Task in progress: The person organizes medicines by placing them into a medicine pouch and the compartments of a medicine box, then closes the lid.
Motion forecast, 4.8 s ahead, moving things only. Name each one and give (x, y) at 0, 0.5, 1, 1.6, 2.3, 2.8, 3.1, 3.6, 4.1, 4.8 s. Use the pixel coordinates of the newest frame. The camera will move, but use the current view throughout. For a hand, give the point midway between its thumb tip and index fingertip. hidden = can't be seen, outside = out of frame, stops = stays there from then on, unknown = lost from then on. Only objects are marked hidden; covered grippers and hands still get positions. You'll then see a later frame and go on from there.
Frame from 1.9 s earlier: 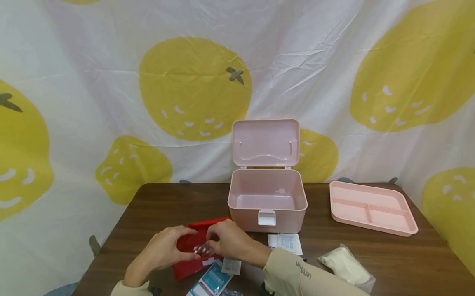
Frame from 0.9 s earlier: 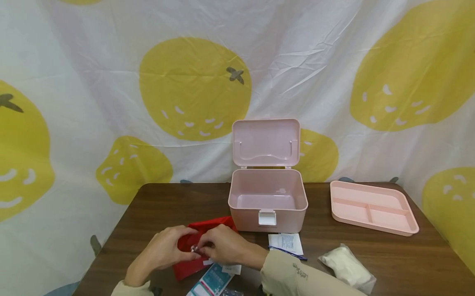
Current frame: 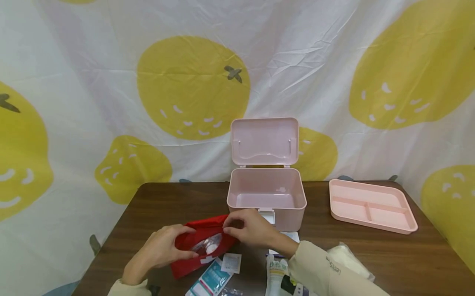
small white wipe sachet: (232, 263) (232, 263) (231, 263) (231, 263) (231, 263) (229, 262) (228, 262) (233, 255) (232, 244) (221, 234)
right hand: (227, 226) (238, 240) (238, 249) (237, 251) (240, 256) (237, 253) (235, 253) (239, 247) (239, 237) (228, 227)

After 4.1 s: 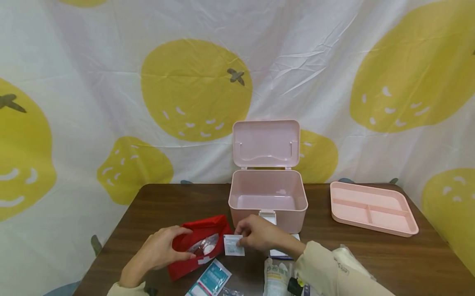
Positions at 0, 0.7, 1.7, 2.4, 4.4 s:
small white wipe sachet: (234, 245) (223, 235) (206, 235) (205, 241) (200, 246)
right hand: (241, 238) (230, 228) (214, 226) (213, 229) (285, 243)

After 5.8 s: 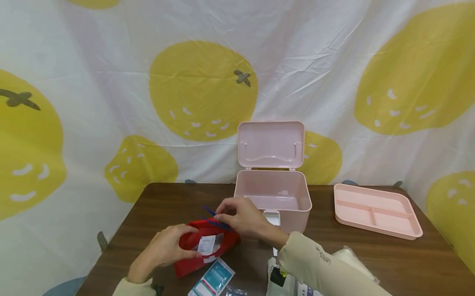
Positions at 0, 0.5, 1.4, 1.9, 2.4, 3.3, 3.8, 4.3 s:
blue plastic tweezers: (220, 222) (206, 229) (204, 244) (210, 240) (215, 237) stops
right hand: (220, 215) (211, 221) (212, 233) (213, 233) (230, 258) (240, 286) (243, 286) (239, 283)

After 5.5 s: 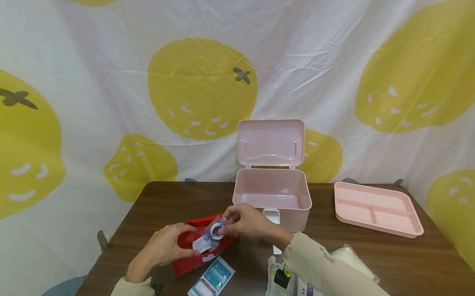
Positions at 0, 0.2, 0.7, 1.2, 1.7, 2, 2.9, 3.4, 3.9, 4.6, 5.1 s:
tape roll in clear wrapper: (217, 230) (213, 228) (206, 231) (203, 238) stops
right hand: (224, 224) (220, 221) (215, 225) (212, 231) (212, 233) (211, 232) (218, 221) (225, 231) (226, 255) (221, 260) (221, 263)

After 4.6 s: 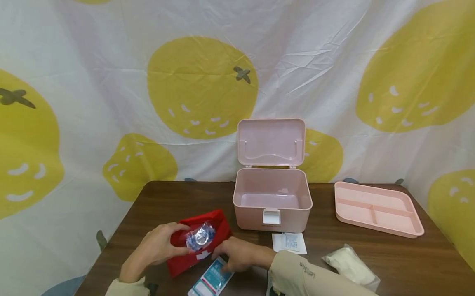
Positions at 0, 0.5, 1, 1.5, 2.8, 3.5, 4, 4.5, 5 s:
teal and white flat packet: (212, 279) (211, 280) (213, 284) (215, 276) (208, 222) (205, 233) (203, 240) (201, 243) (201, 244)
right hand: (221, 260) (222, 263) (226, 269) (229, 258) (225, 215) (221, 225) (222, 235) (220, 244) (218, 237)

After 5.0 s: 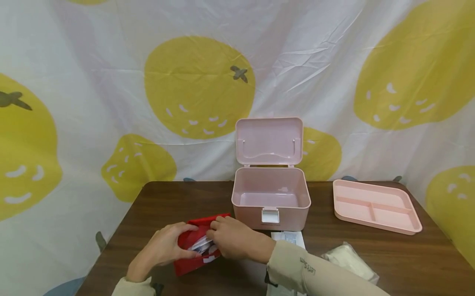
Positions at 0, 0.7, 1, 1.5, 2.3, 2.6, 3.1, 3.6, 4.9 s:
red first-aid pouch: (198, 244) (198, 245) (203, 244) (206, 243) (206, 244) (206, 244) (206, 243) (208, 244) (211, 245)
teal and white flat packet: (200, 243) (203, 242) (210, 241) stops
small blue-printed wipe sachet: (290, 241) (290, 241) (290, 241) (290, 241) (290, 240) (290, 241) (293, 251) (294, 242) (222, 224)
flat white dressing packet: (287, 239) (287, 239) (287, 239) (287, 239) (287, 239) (287, 240) (287, 250) (282, 252) (282, 252)
right hand: (217, 236) (217, 240) (227, 229) (271, 226) (294, 233) (292, 238) (294, 245) (295, 239) (227, 219)

